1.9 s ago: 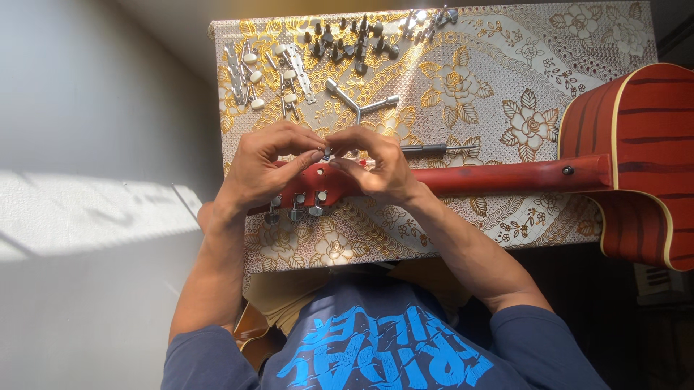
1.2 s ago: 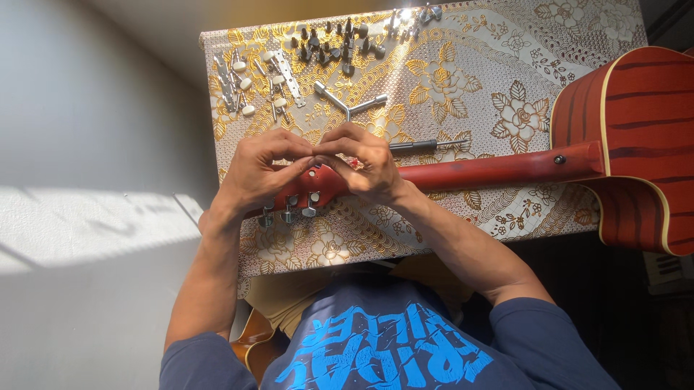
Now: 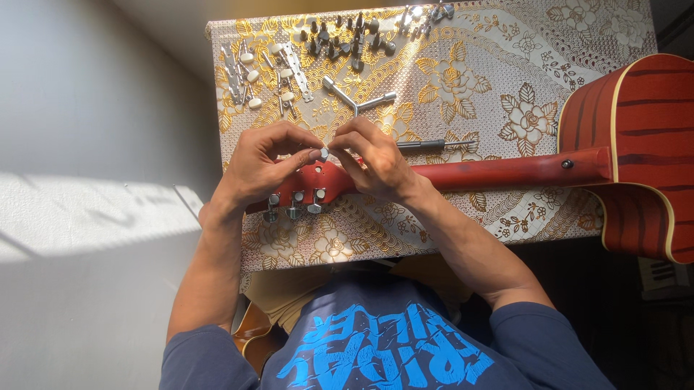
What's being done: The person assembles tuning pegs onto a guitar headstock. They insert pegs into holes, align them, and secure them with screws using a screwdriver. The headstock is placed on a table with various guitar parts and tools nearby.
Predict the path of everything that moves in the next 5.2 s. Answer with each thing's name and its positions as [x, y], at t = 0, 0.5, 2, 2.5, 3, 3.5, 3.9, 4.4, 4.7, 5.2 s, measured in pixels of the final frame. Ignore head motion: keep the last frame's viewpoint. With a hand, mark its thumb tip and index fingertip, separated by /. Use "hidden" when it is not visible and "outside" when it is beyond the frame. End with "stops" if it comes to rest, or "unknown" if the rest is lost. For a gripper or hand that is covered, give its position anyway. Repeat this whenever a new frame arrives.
chrome tuning peg: [324, 154] [321, 152] [446, 7] [445, 11] [450, 6] hidden hidden hidden hidden hidden
small clear and red screwdriver: hidden hidden [380, 157] [380, 157] [380, 157] [380, 157] [370, 156] [365, 149] [353, 163] [343, 169]
left hand: [319, 155]/[323, 144] [314, 153]/[318, 144] [336, 167]/[335, 150] [336, 166]/[336, 149] [324, 140]/[324, 136] [312, 138]/[301, 161] [298, 160]/[304, 160] [325, 203]/[323, 182] stops
right hand: [334, 148]/[330, 147] [328, 152]/[325, 149] [451, 13]/[451, 18] [460, 12]/[449, 12] [437, 46]/[440, 39] [415, 152]/[417, 139] [367, 157]/[371, 147] [359, 154]/[361, 147] [349, 174]/[345, 142] [340, 176]/[335, 153]

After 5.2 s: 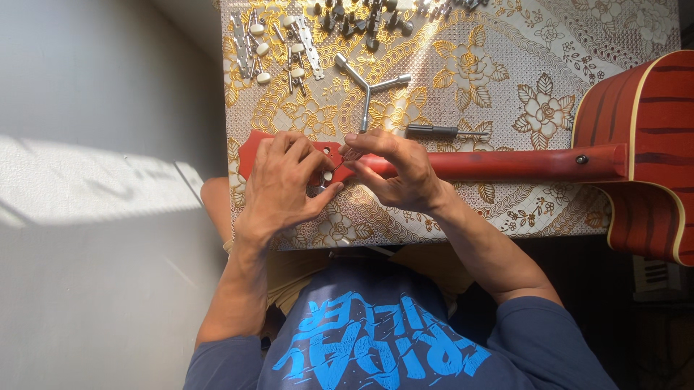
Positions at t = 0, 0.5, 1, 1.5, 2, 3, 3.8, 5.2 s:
small clear and red screwdriver: [354, 155] [355, 168] [360, 173] [353, 176] [357, 173] [360, 169] stops
left hand: [334, 186]/[329, 172] [333, 177]/[330, 170] [326, 171]/[329, 171] [334, 175]/[330, 173] stops
right hand: [350, 163]/[347, 138] [348, 162]/[346, 151] [355, 160]/[345, 156] [344, 168]/[340, 161] [343, 182]/[347, 168] [352, 166]/[355, 155] [356, 168]/[357, 159] [352, 173]/[356, 159]

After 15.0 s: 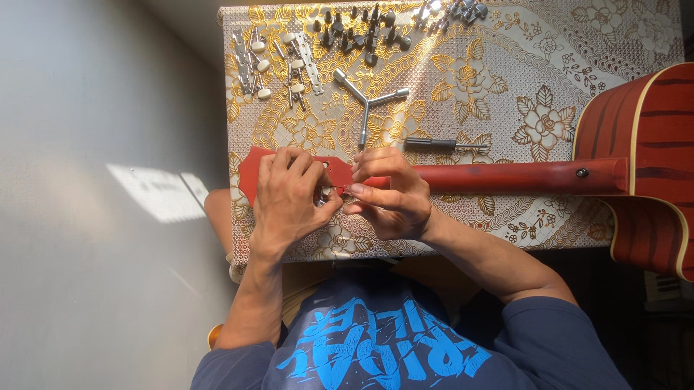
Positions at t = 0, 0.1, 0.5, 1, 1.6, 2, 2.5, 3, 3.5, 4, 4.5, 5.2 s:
right hand: [348, 204]/[349, 193] [347, 198]/[351, 195] [350, 201]/[350, 192] [354, 194]/[350, 188] [349, 196]/[350, 189] [353, 191]/[356, 181] [354, 191]/[353, 184] [351, 193]/[356, 187] [348, 188]/[354, 180] [351, 191]/[354, 183] [346, 200]/[350, 190] [345, 196]/[345, 189]

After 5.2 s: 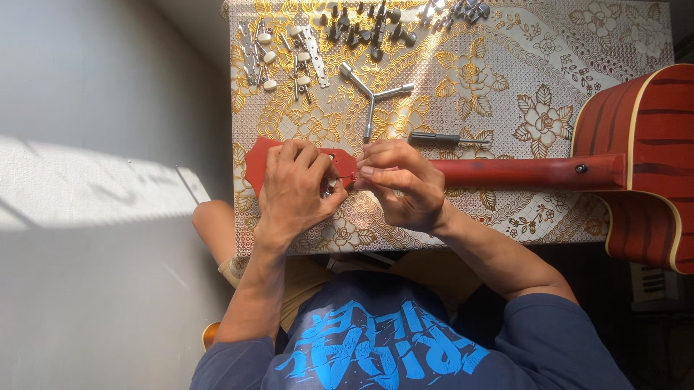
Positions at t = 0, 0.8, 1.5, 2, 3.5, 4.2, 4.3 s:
small clear and red screwdriver: [364, 178] [354, 182] [372, 154] hidden hidden hidden hidden
left hand: [337, 183]/[329, 178] [334, 183]/[326, 178] [338, 185]/[327, 178] [332, 185]/[328, 176] [339, 201]/[330, 178] [338, 208]/[338, 181] [341, 207]/[340, 180]
right hand: [357, 182]/[358, 174] [360, 180]/[350, 175] [363, 144]/[370, 146] [347, 173]/[346, 168] [339, 173]/[342, 174] [345, 182]/[345, 182] [346, 185]/[346, 182]

